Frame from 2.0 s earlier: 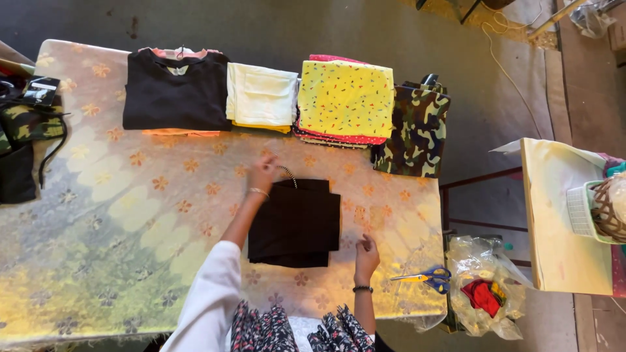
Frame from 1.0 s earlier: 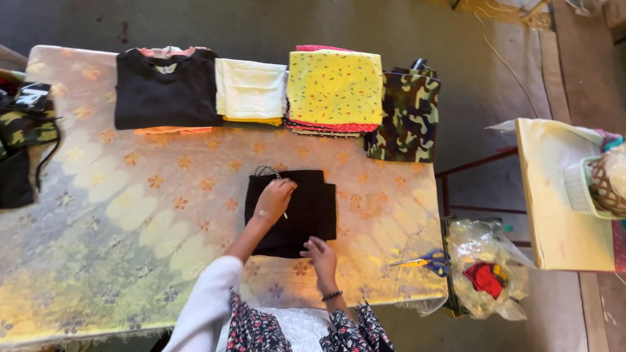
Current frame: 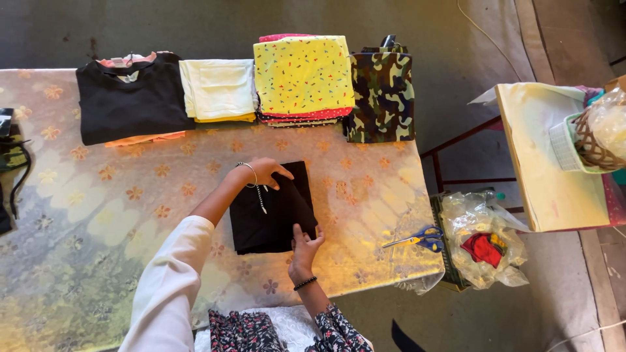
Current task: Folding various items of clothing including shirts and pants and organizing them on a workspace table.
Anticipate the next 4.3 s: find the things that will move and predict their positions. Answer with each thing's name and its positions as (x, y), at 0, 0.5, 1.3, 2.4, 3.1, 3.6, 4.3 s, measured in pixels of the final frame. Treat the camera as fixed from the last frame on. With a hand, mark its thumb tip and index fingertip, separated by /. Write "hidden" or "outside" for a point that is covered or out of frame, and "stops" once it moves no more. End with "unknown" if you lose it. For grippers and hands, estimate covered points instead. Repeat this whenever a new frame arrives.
black drawstring pants: (273, 209) (270, 207) (267, 215) (265, 229) (258, 241) (239, 252) (75, 214)
left hand: (277, 190)/(293, 181) (284, 186)/(290, 178) (302, 212)/(294, 191) (220, 216)/(230, 218) (243, 235)/(261, 235) (194, 248)/(228, 241) (65, 217)/(87, 202)
right hand: (295, 227)/(311, 225) (289, 225)/(286, 222) (306, 227)/(312, 223) (206, 276)/(208, 264) (265, 320)/(250, 316) (249, 271)/(242, 261) (181, 227)/(157, 225)

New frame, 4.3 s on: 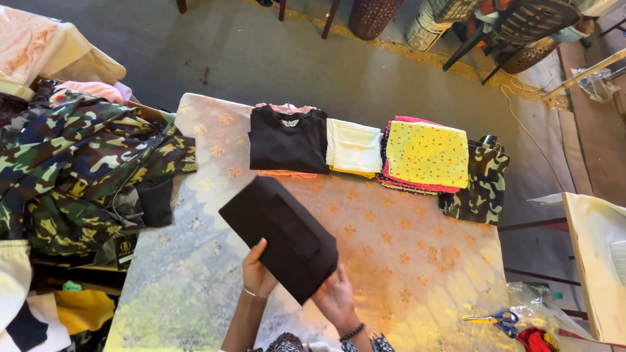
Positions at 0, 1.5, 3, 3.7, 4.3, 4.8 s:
black drawstring pants: (281, 238) (223, 132) stops
cream cargo pants: (12, 277) (12, 277) (335, 249) (309, 280) (329, 271) (385, 306)
left hand: (265, 237)/(281, 226) (226, 178)/(217, 172) (301, 266)/(303, 268) (244, 316)/(237, 311) (350, 258)/(341, 237) (339, 295)/(339, 280)
right hand: (336, 262)/(316, 255) (332, 268)/(327, 272) (382, 252)/(379, 249) (374, 260)/(364, 244) (370, 259)/(370, 237) (428, 300)/(425, 283)

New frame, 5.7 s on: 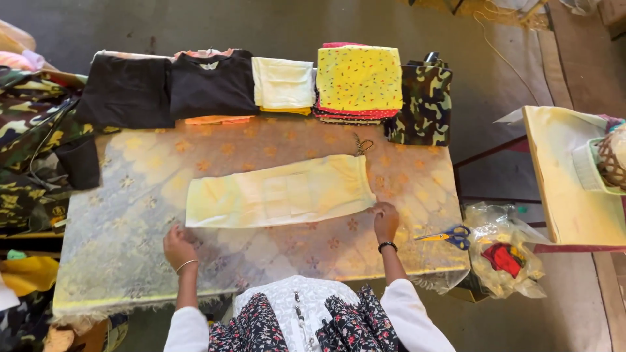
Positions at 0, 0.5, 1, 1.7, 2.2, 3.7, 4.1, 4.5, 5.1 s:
cream cargo pants: (282, 194) (286, 195) (282, 209) (287, 202) (287, 202) (301, 164) (287, 168) (280, 195) (281, 201)
left hand: (182, 230)/(181, 224) (196, 213)/(191, 219) (184, 239)/(183, 245) (232, 218)/(216, 202) (258, 222)/(247, 205) (219, 171)/(214, 164) (206, 190)/(210, 192) (185, 209)/(190, 213) (336, 205)/(336, 202)
right hand: (378, 210)/(375, 204) (373, 195)/(374, 199) (374, 212)/(373, 219) (315, 209)/(320, 191) (308, 206)/(312, 188) (389, 149)/(389, 142) (400, 182)/(393, 179) (408, 225)/(404, 222) (393, 217)/(388, 212)

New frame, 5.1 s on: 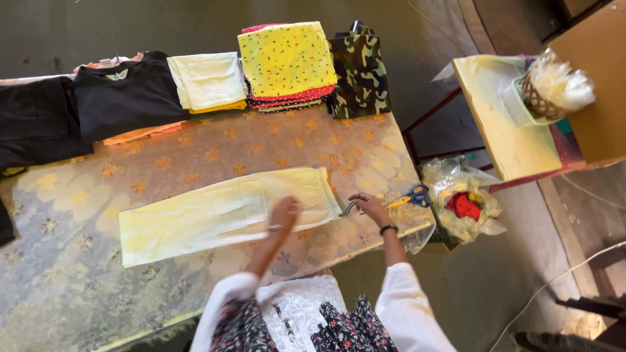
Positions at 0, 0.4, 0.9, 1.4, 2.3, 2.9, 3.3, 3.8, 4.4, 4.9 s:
cream cargo pants: (233, 212) (236, 213) (242, 209) (241, 213) (237, 216) (244, 211) (247, 210) (239, 215) (239, 215) (241, 208)
left hand: (292, 205)/(292, 201) (339, 200)/(324, 194) (335, 208)/(328, 206) (334, 205)/(324, 203) (335, 210)/(326, 204) (349, 204)/(343, 196) (351, 209)/(346, 202) (347, 235)/(345, 214) (295, 231)/(292, 212) (169, 256)/(145, 254)
right hand: (353, 204)/(347, 200) (354, 207)/(352, 205) (339, 179)/(335, 179) (342, 193)/(351, 203) (332, 198)/(329, 198) (329, 186)/(327, 192) (339, 184)/(333, 185) (330, 179)/(333, 161) (315, 184)/(318, 166) (321, 177)/(334, 159)

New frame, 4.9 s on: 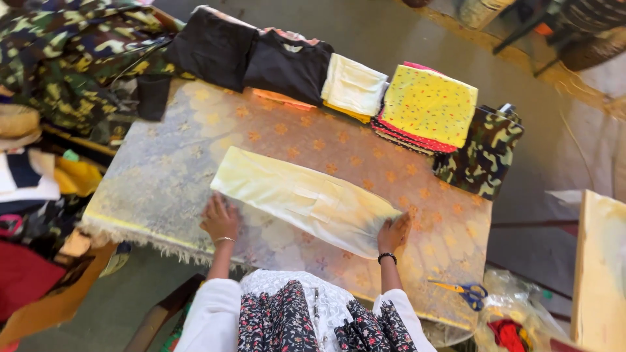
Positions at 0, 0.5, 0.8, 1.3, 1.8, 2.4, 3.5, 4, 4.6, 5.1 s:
cream cargo pants: (305, 200) (302, 201) (303, 195) (299, 185) (303, 197) (297, 200) (327, 209) (328, 213) (302, 197) (316, 181)
left hand: (233, 204)/(219, 191) (239, 168)/(228, 168) (230, 155)/(232, 155) (212, 164)/(222, 157) (230, 169)/(218, 165) (224, 174)/(215, 169) (283, 217)/(286, 200) (312, 231)/(322, 216) (287, 200)/(286, 183) (284, 196)/(281, 179)
right hand: (385, 216)/(405, 208) (378, 223)/(380, 219) (386, 232)/(385, 226) (396, 229)/(394, 213) (392, 236)/(387, 232) (364, 237)/(389, 234) (325, 208)/(326, 208) (373, 247)/(377, 253) (287, 215)/(295, 206) (322, 189)/(323, 180)

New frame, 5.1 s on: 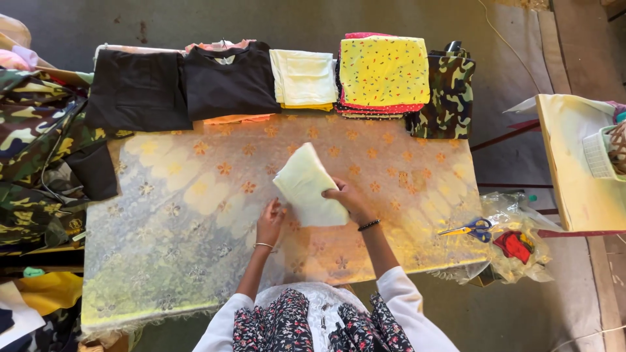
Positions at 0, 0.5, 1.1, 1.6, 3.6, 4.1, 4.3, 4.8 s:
cream cargo pants: (311, 188) (303, 201) (302, 208) (317, 73) (293, 67) stops
loose camouflage garment: (34, 156) (34, 156) (34, 156) (34, 156) (34, 156) outside outside outside
left hand: (284, 213)/(274, 197) (263, 201)/(273, 201) (283, 197)/(285, 200) (298, 66)/(300, 68) (49, 194)/(38, 166) (46, 203)/(39, 176) (38, 195)/(34, 190) (122, 208)/(120, 209)
right hand: (323, 195)/(318, 184) (327, 241)/(316, 230) (335, 196)/(335, 198) (340, 68)/(337, 66) (364, 207)/(360, 203) unknown

